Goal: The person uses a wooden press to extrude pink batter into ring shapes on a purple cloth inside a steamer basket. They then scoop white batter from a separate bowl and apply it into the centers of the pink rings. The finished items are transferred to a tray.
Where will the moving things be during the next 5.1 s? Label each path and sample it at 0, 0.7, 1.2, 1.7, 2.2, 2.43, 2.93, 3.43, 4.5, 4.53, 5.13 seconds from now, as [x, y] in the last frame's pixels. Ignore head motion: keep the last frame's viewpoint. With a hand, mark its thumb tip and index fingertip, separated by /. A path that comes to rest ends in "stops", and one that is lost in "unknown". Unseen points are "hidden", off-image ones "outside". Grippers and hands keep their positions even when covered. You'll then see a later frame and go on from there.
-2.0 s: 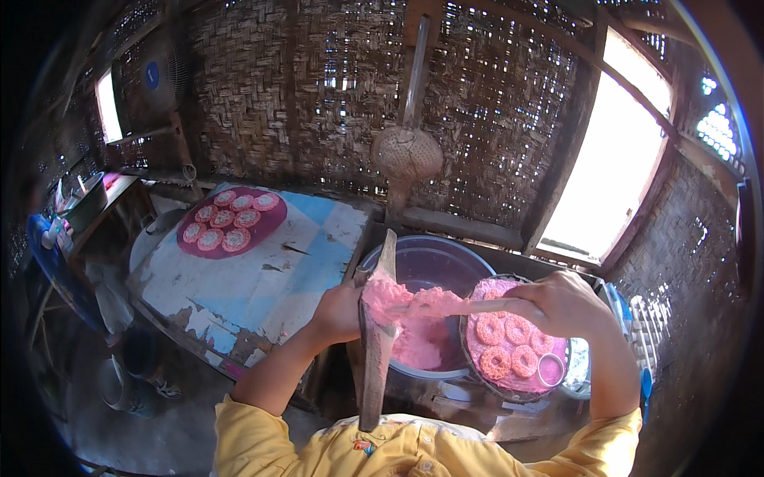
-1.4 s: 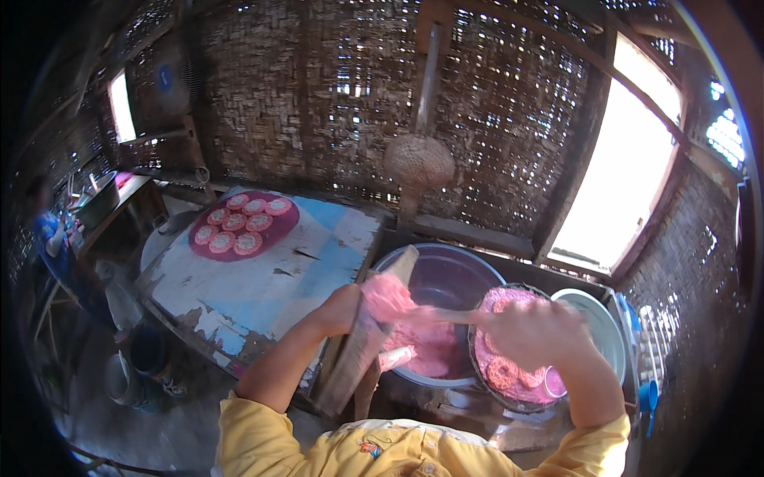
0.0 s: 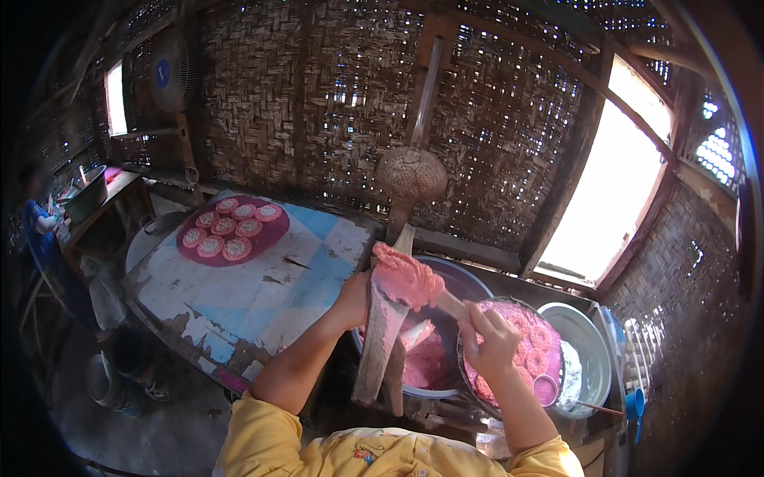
wooden press barrel with pink batter: [387, 301] [329, 259] [353, 298] [493, 360] [530, 386] [539, 381] [610, 396] [574, 379] [554, 370] [554, 368] [592, 398]
wooden press plunger with pink batter: [398, 352] [363, 338] [443, 381] [585, 362] [579, 370] [577, 368] [647, 363] [595, 362] [571, 368] [571, 367] [611, 392]
flat wooden spatula: [439, 296] [447, 312] [436, 328] [424, 344] [413, 360] stops
left hand: [397, 305]/[393, 288] [351, 272]/[349, 261] [385, 340]/[403, 262] [501, 382]/[500, 360] [535, 408]/[543, 378] [549, 398]/[548, 374] [619, 345]/[638, 260] [532, 297]/[554, 302] [514, 291]/[536, 303] [511, 286]/[538, 295] [450, 434]/[458, 412]
right hand: [465, 321]/[470, 303] [470, 340]/[470, 327] [503, 358]/[417, 387] [547, 406]/[598, 340] [554, 418]/[595, 372] [570, 417]/[583, 364] [652, 394]/[595, 406] [619, 386]/[582, 397] [588, 409]/[572, 404] [587, 409]/[572, 401] [616, 442]/[599, 422]

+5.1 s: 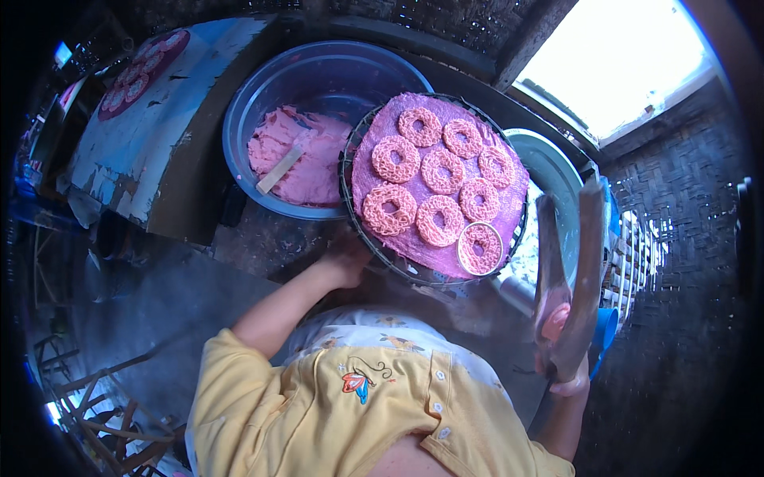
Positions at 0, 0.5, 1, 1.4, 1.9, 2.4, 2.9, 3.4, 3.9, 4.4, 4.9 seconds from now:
wooden press barrel with pink batter: [550, 298] [466, 363] [399, 284] hidden hidden hidden hidden hidden hidden hidden hidden
wooden press plunger with pink batter: [579, 304] [481, 367] [401, 302] hidden hidden hidden hidden hidden hidden hidden hidden
wooden press barrel with white batter: hidden [326, 296] [257, 269] [377, 264] [564, 262] [542, 261] [542, 264] [539, 257] [527, 239] [510, 238] [490, 202]
wooden press plunger with white batter: hidden hidden [267, 304] [359, 322] [623, 285] [582, 279] [580, 282] [608, 260] [561, 237] [540, 235] [523, 196]
left hand: [362, 274]/[375, 246] [298, 301]/[333, 255] [197, 317]/[230, 246] [268, 296]/[389, 224] [537, 70]/[538, 71] [433, 195]/[424, 140] [438, 195]/[428, 147] [584, 108]/[638, 109] [500, 98]/[541, 132] [476, 106]/[502, 137] [442, 56]/[503, 64]
right hand: [554, 393]/[548, 341] [493, 422]/[504, 380] [420, 315]/[434, 278] [410, 393]/[442, 273] [588, 378]/[545, 304] [565, 367]/[534, 297] [561, 369]/[533, 300] [569, 363]/[503, 317] [583, 278]/[530, 279] [558, 280]/[526, 289] [549, 245]/[510, 254]

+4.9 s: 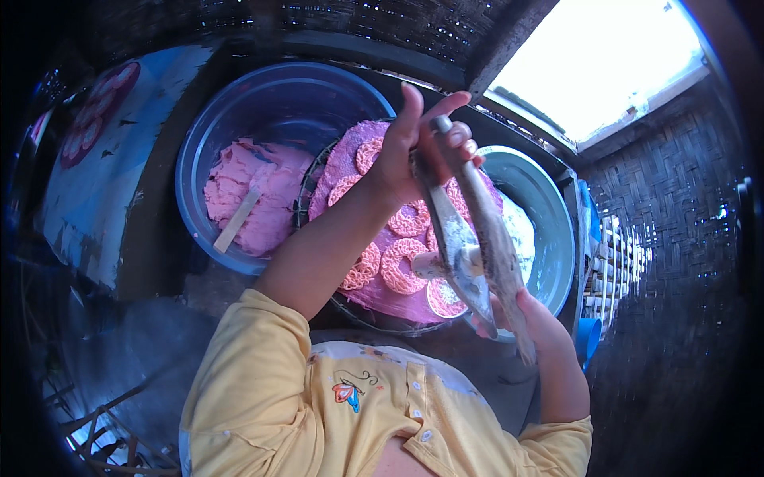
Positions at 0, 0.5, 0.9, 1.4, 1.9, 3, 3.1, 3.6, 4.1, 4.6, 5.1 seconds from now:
wooden press barrel with white batter: [458, 253] [431, 247] [396, 231] [363, 231] [378, 169] [400, 145] [401, 142] [454, 131] [450, 149] [442, 130] [548, 164]
wooden press plunger with white batter: [494, 244] [463, 240] [432, 218] [397, 223] [403, 151] [416, 130] [418, 131] [478, 120] [466, 139] [458, 121] [584, 166]
left hand: [399, 86]/[472, 91] [367, 111]/[422, 108] [306, 70]/[381, 59] [274, 106]/[326, 91] [291, 46]/[338, 37] [310, 40]/[353, 34] [310, 41]/[353, 36] [369, 12]/[431, 0] [372, 48]/[418, 48] [361, 23]/[424, 26] [536, 157]/[517, 144]
right hand: [524, 289]/[483, 292] [496, 285]/[474, 296] [483, 268]/[446, 288] [450, 268]/[433, 276] [456, 197]/[438, 216] [456, 162]/[448, 189] [458, 162]/[451, 186] [514, 157]/[488, 182] [499, 170]/[489, 196] [494, 158]/[486, 179] [583, 139]/[587, 118]

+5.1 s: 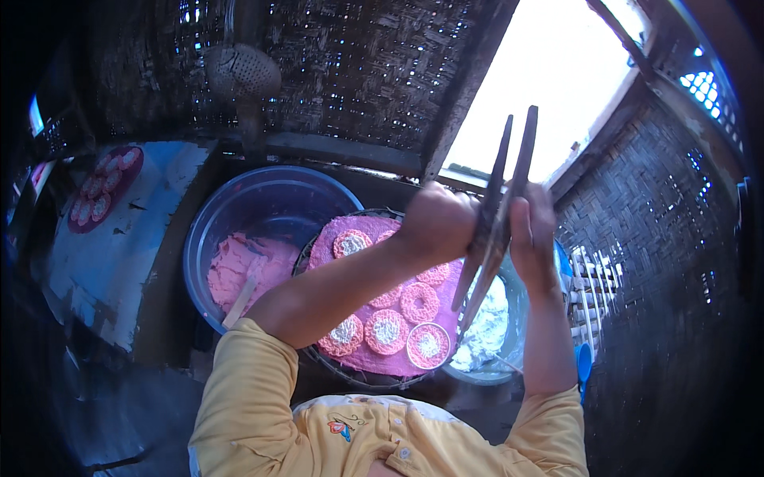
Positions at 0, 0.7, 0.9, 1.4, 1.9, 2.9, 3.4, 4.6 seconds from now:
wooden press barrel with white batter: [485, 227] [429, 338] [436, 339] [178, 327] [76, 327] [314, 338] [517, 347] [514, 330]
wooden press plunger with white batter: [509, 221] [609, 342] [557, 347] [330, 288] [159, 344] [413, 372] [484, 361] [486, 347]
brown-handled metal spatula: [507, 364] [507, 364] [512, 363] [524, 360] [497, 356] [529, 349] [612, 339] [606, 383]
left hand: [474, 224]/[457, 217] [432, 350]/[453, 318] [455, 357]/[466, 331] [177, 316]/[207, 287] [94, 351]/[96, 319] [360, 394]/[334, 338] [521, 367]/[527, 330] [510, 346]/[519, 324]
right hand: [501, 200]/[507, 181] [652, 345]/[668, 336] [587, 361]/[605, 340] [505, 354]/[504, 355] [481, 364]/[480, 364] [532, 359]/[527, 346] [602, 345]/[601, 321] [560, 372]/[569, 368]

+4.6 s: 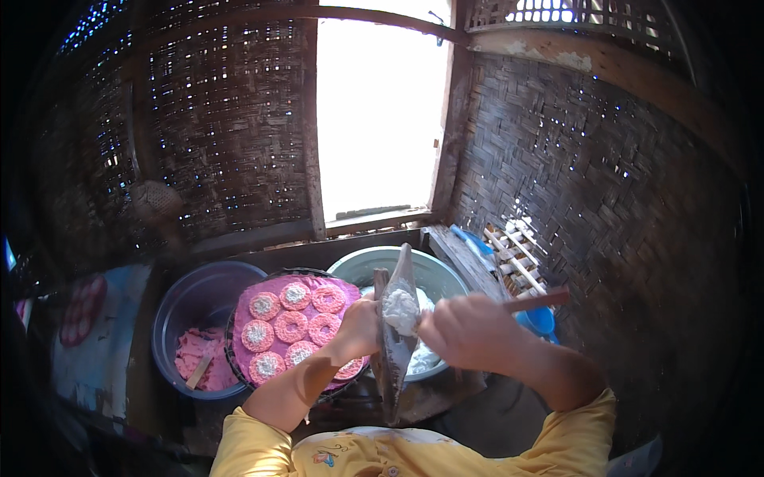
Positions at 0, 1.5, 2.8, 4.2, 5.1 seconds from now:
wooden press barrel with white batter: [400, 316] [325, 273] [334, 320] [288, 296] [320, 288]
wooden press plunger with white batter: [380, 340] [370, 330] [347, 280] [295, 269] [335, 263]
brown-handled metal spatula: [477, 314] [459, 310] hidden [447, 353] [447, 353]
left hand: [402, 331]/[403, 309] [353, 284]/[347, 264] [344, 347]/[343, 305] [211, 261]/[223, 247] [242, 235]/[260, 225]
right hand: [432, 328]/[439, 320] [466, 323]/[471, 317] [353, 366]/[348, 293] [335, 277]/[330, 297] [380, 267]/[368, 299]

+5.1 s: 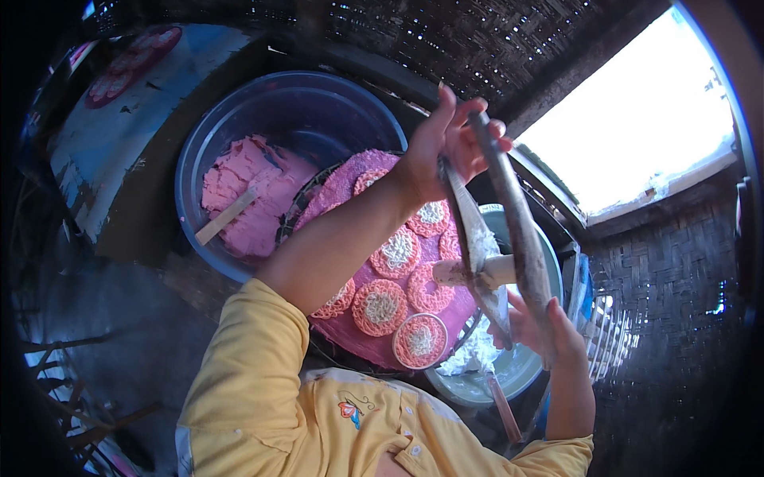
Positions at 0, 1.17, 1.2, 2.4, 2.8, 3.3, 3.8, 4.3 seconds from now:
wooden press barrel with white batter: [482, 256] [487, 237] [488, 237] [531, 414] [439, 427] [295, 378] [256, 300] [272, 343]
wooden press plunger with white batter: [528, 250] [517, 226] [517, 226] [557, 421] [465, 459] [306, 379] [251, 314] [261, 355]
small ring mold: [420, 341] [420, 341] [420, 341] [422, 331] [370, 304] [226, 303] [220, 234] [187, 237]
left hand: [435, 87]/[476, 102] [441, 95]/[477, 110] [440, 98]/[476, 113] [390, 353]/[459, 313] [327, 366]/[397, 271] [219, 329]/[228, 284] [215, 254]/[218, 211] [215, 290]/[223, 290]
right hand: [556, 299]/[500, 294] [539, 259]/[508, 278] [540, 260]/[509, 280] outside/[507, 452] outside/[457, 470] [337, 428]/[353, 385] [290, 348]/[306, 322] [481, 322]/[479, 328]

